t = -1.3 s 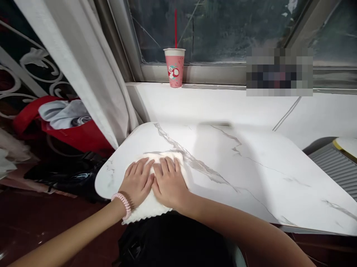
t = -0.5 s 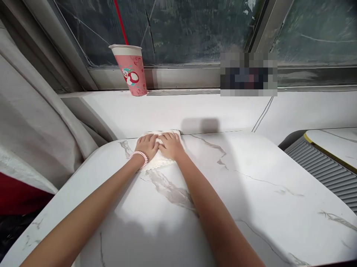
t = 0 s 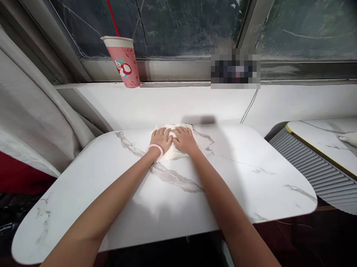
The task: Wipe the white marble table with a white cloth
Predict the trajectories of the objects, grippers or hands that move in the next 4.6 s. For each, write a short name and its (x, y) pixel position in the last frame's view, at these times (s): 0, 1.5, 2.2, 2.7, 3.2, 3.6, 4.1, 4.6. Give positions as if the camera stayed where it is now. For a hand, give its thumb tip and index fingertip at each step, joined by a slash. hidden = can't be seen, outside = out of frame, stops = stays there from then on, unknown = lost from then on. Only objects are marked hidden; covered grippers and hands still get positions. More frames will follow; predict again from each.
white cloth: (172, 141) (182, 139) (202, 148) (271, 193) (248, 157) (229, 138) (219, 138) (221, 183)
left hand: (170, 136)/(170, 130) (180, 131)/(180, 127) (201, 142)/(198, 136) (270, 183)/(256, 166) (249, 149)/(245, 144) (230, 130)/(227, 127) (219, 131)/(217, 128) (218, 172)/(218, 161)
right hand: (175, 137)/(171, 132) (183, 133)/(179, 129) (205, 144)/(200, 137) (273, 187)/(259, 172) (253, 150)/(245, 144) (233, 131)/(227, 127) (222, 133)/(217, 129) (223, 176)/(217, 162)

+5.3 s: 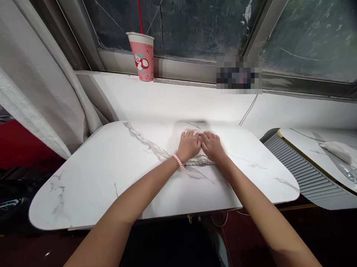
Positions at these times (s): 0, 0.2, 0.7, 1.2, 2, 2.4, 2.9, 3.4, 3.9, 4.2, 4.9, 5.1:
white cloth: (200, 148) (196, 137) (190, 132) (180, 178) (160, 142) (158, 129) (144, 142) (105, 192) (113, 160) (138, 137) (147, 137) (145, 150)
left hand: (198, 139)/(198, 135) (194, 130)/(195, 127) (189, 125)/(189, 122) (177, 166)/(179, 155) (157, 132)/(162, 130) (155, 121)/(159, 120) (139, 133)/(145, 132) (99, 178)/(110, 167) (106, 151)/(114, 145) (131, 129)/(136, 127) (142, 128)/(146, 126) (139, 141)/(144, 137)
right hand: (202, 141)/(199, 136) (198, 131)/(195, 127) (193, 125)/(189, 123) (182, 168)/(180, 157) (163, 136)/(161, 132) (159, 124)/(159, 121) (142, 137)/(145, 132) (101, 188)/(110, 167) (109, 155)/(113, 146) (136, 132)/(136, 128) (147, 131)/(147, 128) (144, 145)/(145, 140)

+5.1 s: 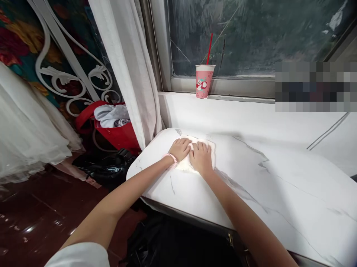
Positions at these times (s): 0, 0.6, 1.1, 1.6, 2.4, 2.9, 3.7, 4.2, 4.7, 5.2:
white cloth: (192, 154) (180, 191) (188, 146) (197, 140) (212, 202) (223, 155) (230, 147) (270, 200) (268, 167) (268, 152)
left hand: (188, 145)/(192, 142) (179, 176)/(183, 168) (186, 139)/(189, 136) (195, 132)/(197, 130) (212, 189)/(213, 177) (223, 146)/(224, 143) (229, 140)/(230, 137) (268, 187)/(263, 173) (269, 158)/(265, 152) (272, 145)/(269, 141)
right hand: (193, 150)/(193, 145) (181, 184)/(183, 172) (189, 141)/(189, 138) (199, 135)/(198, 133) (216, 199)/(213, 180) (226, 150)/(223, 144) (235, 143)/(230, 138) (274, 193)/(264, 177) (274, 162)/(266, 153) (276, 147)/(269, 141)

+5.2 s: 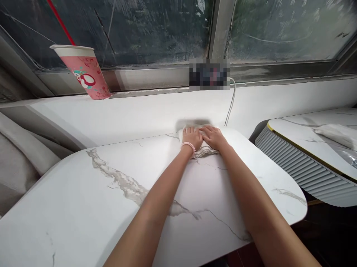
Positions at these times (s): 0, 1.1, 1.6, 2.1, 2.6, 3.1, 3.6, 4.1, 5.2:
white cloth: (200, 141) (263, 192) (231, 160) (207, 141) (200, 158) (185, 218) (173, 169) (159, 150) (112, 203)
left hand: (200, 133)/(198, 129) (263, 184)/(250, 167) (228, 151)/(223, 144) (203, 133)/(202, 130) (196, 150)/(194, 143) (182, 203)/(182, 183) (170, 160)/(171, 152) (154, 143)/(156, 137) (107, 192)/(114, 178)
right hand: (203, 135)/(198, 130) (264, 181)/(251, 170) (232, 149)/(224, 145) (207, 132)/(203, 130) (200, 149)/(194, 146) (186, 202)/(182, 186) (175, 159)/(171, 154) (159, 140)/(156, 139) (109, 196)/(113, 181)

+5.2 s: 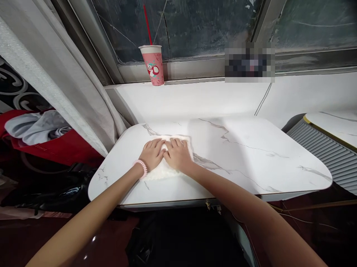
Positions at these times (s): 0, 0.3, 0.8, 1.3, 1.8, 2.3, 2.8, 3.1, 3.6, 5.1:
white cloth: (166, 157) (172, 138) (163, 131) (131, 166) (127, 162) (161, 131) (166, 148) (175, 177) (187, 146) (223, 164)
left hand: (164, 149)/(165, 142) (171, 131)/(173, 127) (160, 124)/(162, 121) (129, 156)/(134, 149) (125, 153)/(128, 147) (157, 124)/(159, 122) (162, 140)/(163, 135) (170, 166)/(170, 156) (184, 140)/(185, 135) (222, 154)/(219, 146)
right hand: (166, 151)/(166, 144) (173, 131)/(172, 127) (162, 125)/(162, 122) (130, 159)/(133, 148) (126, 156)/(128, 148) (160, 125)/(159, 122) (166, 142)/(164, 136) (175, 169)/(172, 158) (188, 141)/(185, 136) (225, 157)/(218, 148)

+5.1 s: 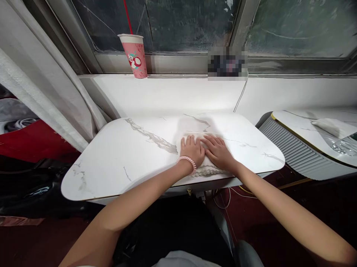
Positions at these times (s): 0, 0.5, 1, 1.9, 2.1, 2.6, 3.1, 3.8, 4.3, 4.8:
white cloth: (203, 154) (200, 131) (202, 122) (244, 156) (251, 154) (225, 129) (210, 121) (204, 155) (184, 145) (170, 123)
left hand: (202, 146)/(200, 139) (198, 124)/(197, 122) (201, 116)/(201, 116) (244, 146)/(240, 141) (251, 144)/(247, 139) (223, 122)/(222, 121) (208, 115)/(208, 114) (202, 147)/(202, 139) (182, 137)/(184, 131) (168, 117)/(169, 114)
right hand: (205, 148)/(199, 140) (201, 126)/(198, 121) (204, 118)/(201, 115) (248, 150)/(242, 143) (255, 147)/(249, 141) (226, 124)/(222, 121) (211, 116)/(207, 114) (205, 149)/(202, 140) (185, 139)/(183, 133) (170, 117)/(170, 115)

